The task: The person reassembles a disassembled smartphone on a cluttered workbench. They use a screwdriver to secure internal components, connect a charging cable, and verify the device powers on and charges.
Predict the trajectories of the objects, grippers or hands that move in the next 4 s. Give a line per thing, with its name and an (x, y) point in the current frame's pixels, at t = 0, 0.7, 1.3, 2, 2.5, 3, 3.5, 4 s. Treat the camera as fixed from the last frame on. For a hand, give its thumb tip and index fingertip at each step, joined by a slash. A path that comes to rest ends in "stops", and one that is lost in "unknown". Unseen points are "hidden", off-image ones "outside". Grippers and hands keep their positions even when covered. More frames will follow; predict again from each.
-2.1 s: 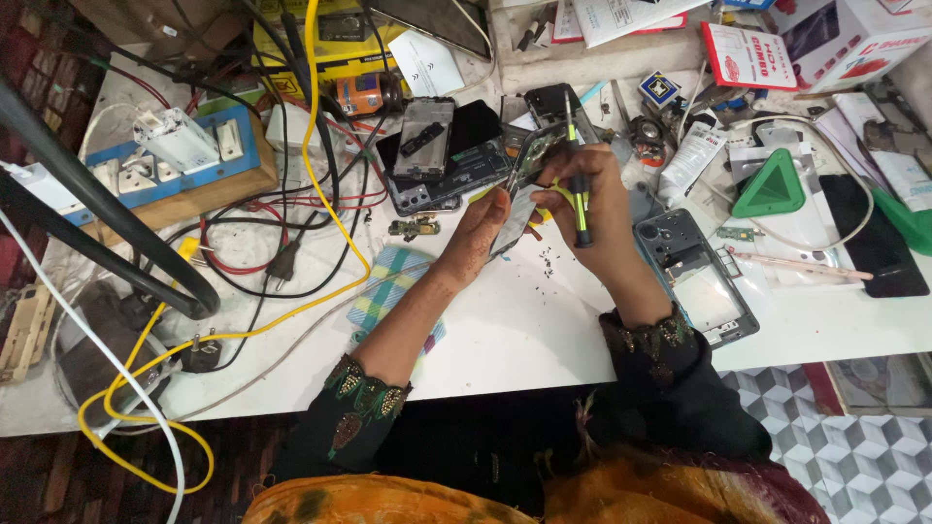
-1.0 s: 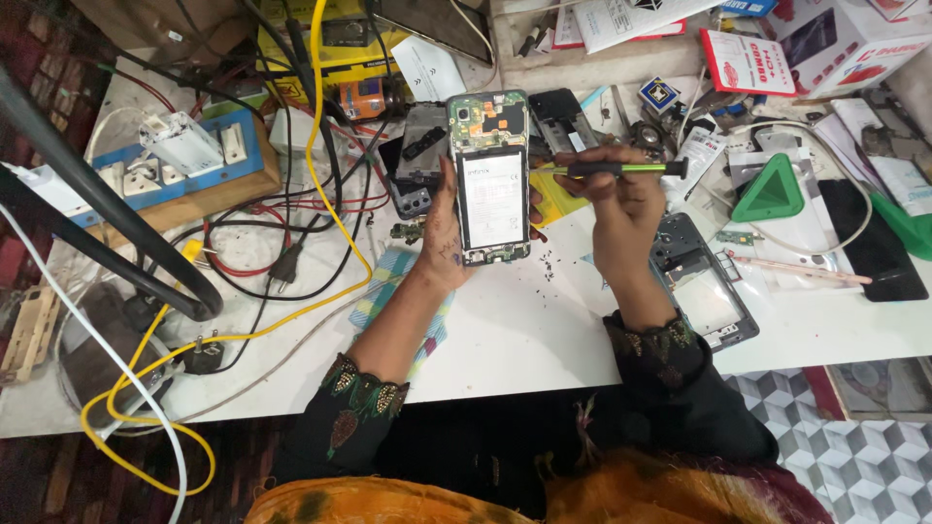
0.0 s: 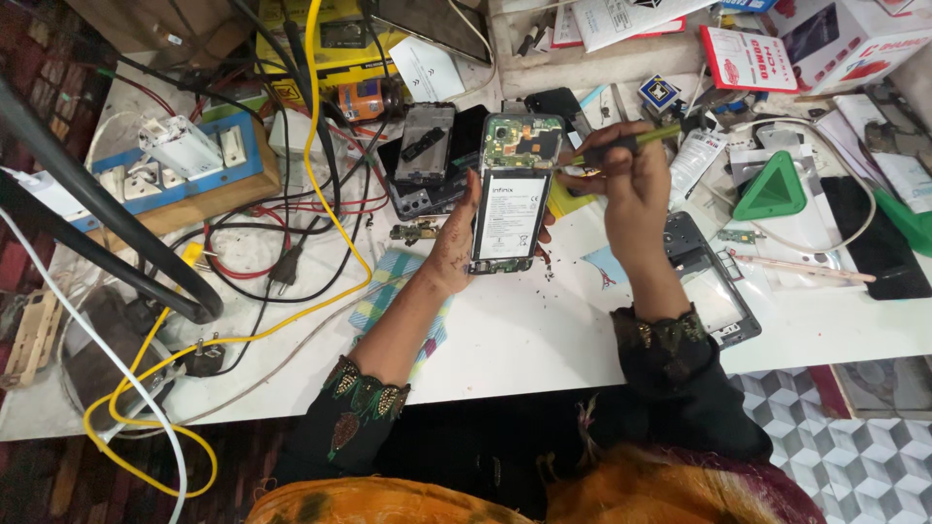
opened smartphone chassis: (514, 194) (511, 190) (503, 182) (476, 172) (445, 157) (429, 144) (453, 158) (458, 165)
phone battery with white label: (511, 215) (507, 211) (503, 204) (510, 208) (529, 166) (517, 215) (510, 232) (510, 232)
green and black screwdriver: (623, 144) (598, 144) (599, 145) (611, 166) (626, 184) (513, 267) (639, 197) (600, 203)
left hand: (467, 171)/(539, 183) (462, 164)/(539, 177) (455, 166)/(523, 162) (430, 156)/(489, 143) (391, 153)/(463, 136) (375, 141)/(449, 122) (438, 155)/(481, 139) (482, 194)/(483, 147)
right hand: (617, 146)/(604, 141) (611, 131)/(581, 146) (568, 149)/(573, 149) (549, 195)/(598, 162) (570, 173)/(594, 166) (504, 255)/(507, 244) (601, 172)/(595, 173) (555, 213)/(552, 201)

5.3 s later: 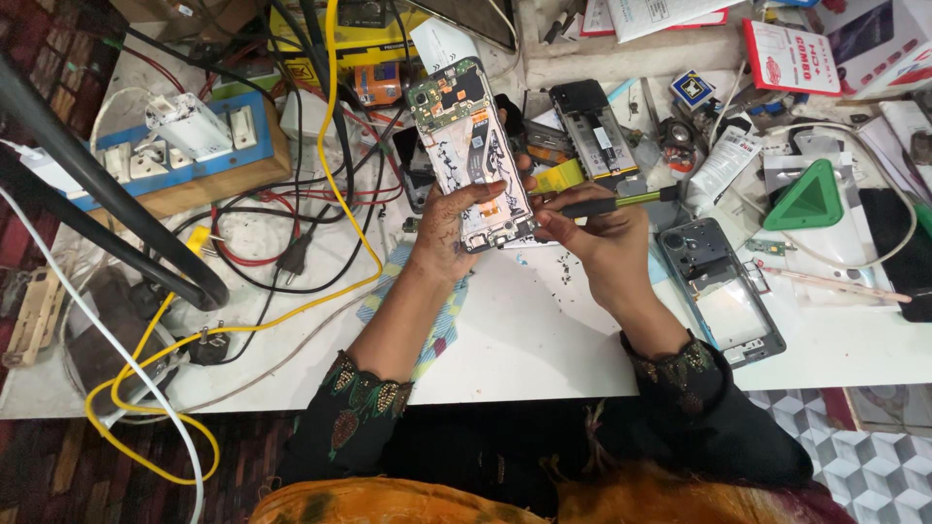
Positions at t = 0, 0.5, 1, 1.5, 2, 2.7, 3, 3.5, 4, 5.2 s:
green and black screwdriver: (603, 205) (605, 202) (604, 203) (599, 195) (623, 199) (607, 204) (586, 202) (586, 202) (579, 200) (569, 202)
left hand: (501, 190)/(506, 149) (500, 187)/(505, 149) (500, 186)/(505, 147) (497, 186)/(500, 146) (491, 183)/(488, 121) (492, 182)/(491, 128) (508, 185)/(510, 155) (512, 180)/(518, 155) (518, 182)/(519, 158) (513, 181)/(512, 158)
right hand: (544, 219)/(544, 209) (548, 212)/(549, 205) (547, 214)/(548, 206) (552, 206)/(550, 201) (590, 185)/(612, 172) (569, 193)/(590, 190) (550, 216)/(562, 193) (548, 216)/(561, 194) (541, 212)/(560, 193) (533, 209)/(550, 189)

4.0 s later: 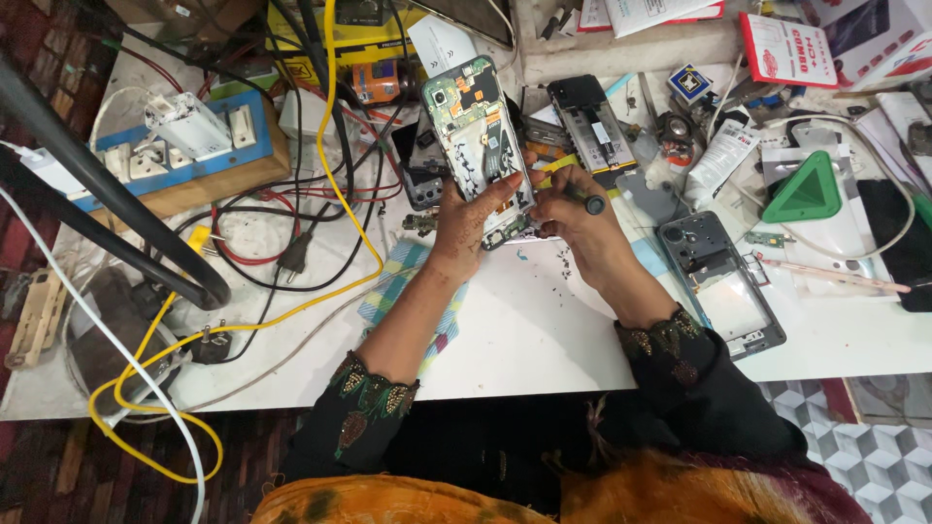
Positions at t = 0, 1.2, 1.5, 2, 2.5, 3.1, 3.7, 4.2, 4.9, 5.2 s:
opened smartphone chassis: (479, 153) (475, 155) (474, 155) (467, 152) (469, 154) (472, 154) (480, 156) (528, 183) (549, 191) (550, 192)
green and black screwdriver: (578, 196) (568, 198) (567, 200) (574, 196) (566, 200) (567, 202) (631, 174) (635, 161) (628, 169) (625, 171)
left hand: (517, 179)/(518, 155) (512, 178)/(510, 155) (511, 176)/(511, 153) (504, 170)/(506, 150) (507, 175)/(506, 151) (508, 176)/(507, 153) (516, 178)/(520, 159) (549, 212)/(555, 199) (561, 233)/(567, 218) (563, 233)/(567, 215)
right hand: (540, 209)/(559, 189) (532, 206)/(549, 186) (530, 205)/(549, 187) (537, 202)/(554, 185) (531, 204)/(549, 187) (531, 207)/(549, 186) (615, 171)/(637, 151) (592, 165)/(611, 149) (583, 171)/(604, 152) (583, 169)/(605, 150)

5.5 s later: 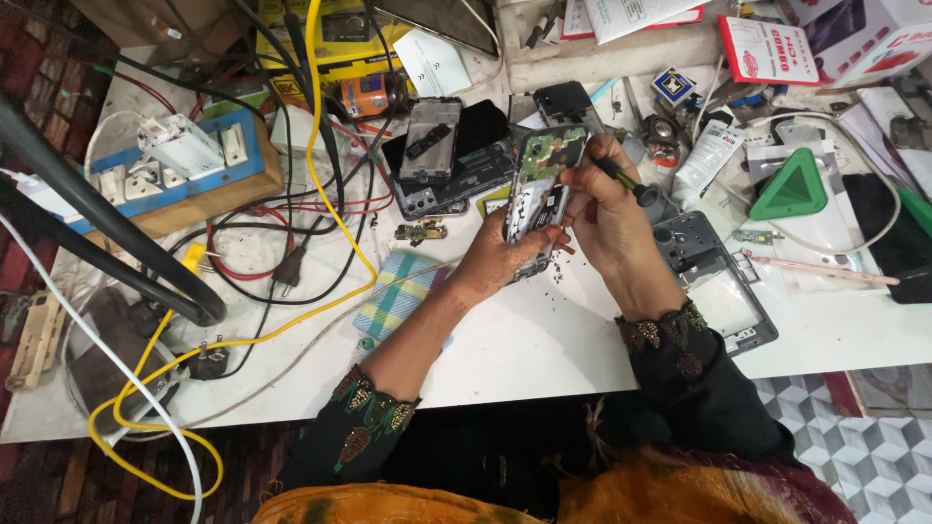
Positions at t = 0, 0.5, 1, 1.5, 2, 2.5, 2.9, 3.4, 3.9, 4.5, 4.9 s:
opened smartphone chassis: (542, 196) (512, 185) (507, 183) (511, 185) (521, 191) (523, 191) (522, 193) (527, 198) (511, 188) stops
green and black screwdriver: (615, 173) (612, 178) (565, 206) (571, 196) (579, 184) (580, 183) (618, 172) (607, 171) (577, 136) (575, 143) (572, 144)
left hand: (551, 232)/(559, 218) (515, 196)/(540, 188) (489, 177)/(533, 176) (490, 196)/(509, 175) (505, 199)/(543, 190) (524, 205)/(545, 202) (533, 221)/(550, 202) (536, 226)/(550, 203) (528, 204)/(542, 187) stops
right hand: (572, 175)/(594, 156) (571, 192)/(591, 159) (506, 244)/(562, 186) (512, 224)/(566, 177) (530, 197)/(575, 163) (535, 199)/(571, 162) (571, 170)/(603, 149) (559, 170)/(596, 147) (537, 151)/(567, 122) (540, 153)/(561, 127) (539, 152)/(559, 125)

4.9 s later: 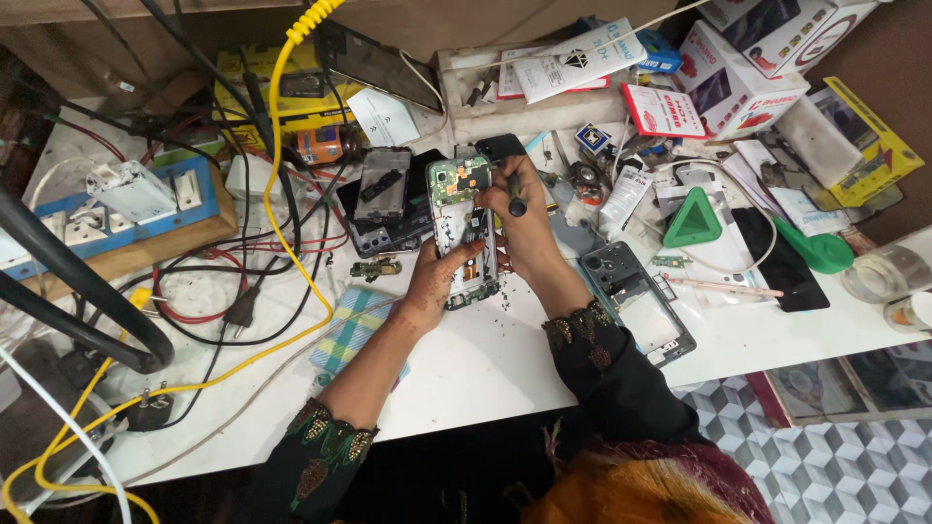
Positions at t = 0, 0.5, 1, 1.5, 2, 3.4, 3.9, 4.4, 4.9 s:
opened smartphone chassis: (463, 230) (432, 214) (422, 209) (424, 208) (407, 203) (396, 199) (419, 212) (437, 210) (448, 215)
phone battery with white label: hidden (486, 254) (486, 254) (486, 254) (486, 254) (502, 229) (517, 214) (515, 207) (459, 230)
green and black screwdriver: (514, 189) (528, 194) (533, 198) (531, 201) (566, 240) hidden hidden hidden (586, 232)
left hand: (480, 244)/(489, 233) (394, 199)/(455, 195) (385, 199)/(434, 188) (386, 195)/(438, 185) (366, 194)/(419, 179) (353, 194)/(406, 172) (380, 197)/(432, 185) (398, 197)/(445, 189) (403, 200)/(456, 196)
right hand: (484, 197)/(502, 173) (510, 209)/(532, 175) (509, 195)/(532, 182) (514, 195)/(532, 180) (567, 208)/(565, 197) (498, 218)/(502, 158) (531, 184)/(500, 185) (526, 181)/(541, 183) (472, 204)/(483, 194)

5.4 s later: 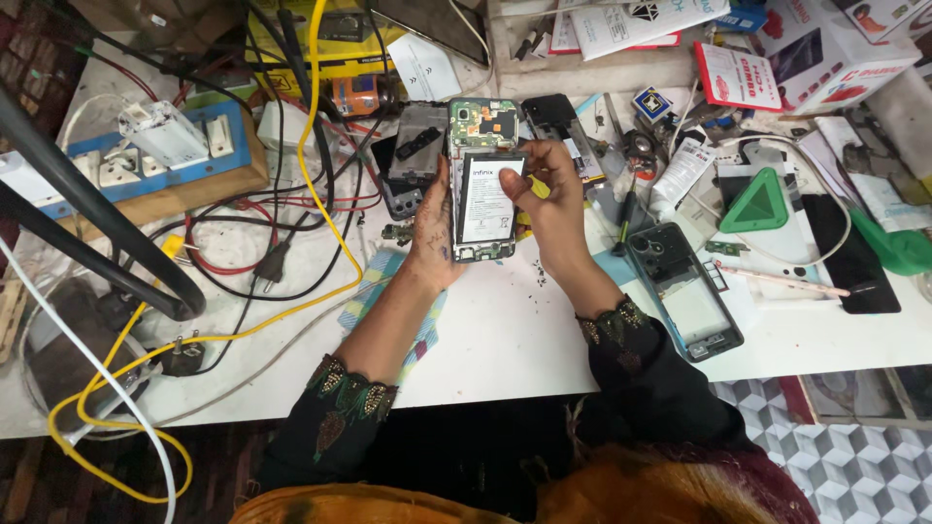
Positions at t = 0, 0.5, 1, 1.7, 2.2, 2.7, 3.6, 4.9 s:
opened smartphone chassis: (484, 179) (485, 178) (487, 179) (493, 185) (493, 185) (448, 160) (453, 162) (509, 189)
phone battery with white label: (489, 199) (488, 200) (489, 199) (491, 207) (490, 207) (456, 180) (459, 181) (503, 211)
left hand: (438, 158)/(492, 157) (439, 161)/(494, 158) (448, 166)/(502, 162) (501, 223)/(520, 185) (499, 224)/(519, 188) (470, 190)/(475, 144) (474, 192)/(483, 148) (511, 222)/(515, 203)
right hand: (501, 174)/(515, 157) (498, 180)/(517, 156) (486, 192)/(538, 140) (525, 183)/(521, 160) (522, 178)/(519, 162) (523, 210)/(504, 198) (496, 215)/(484, 213) (533, 172)/(532, 152)

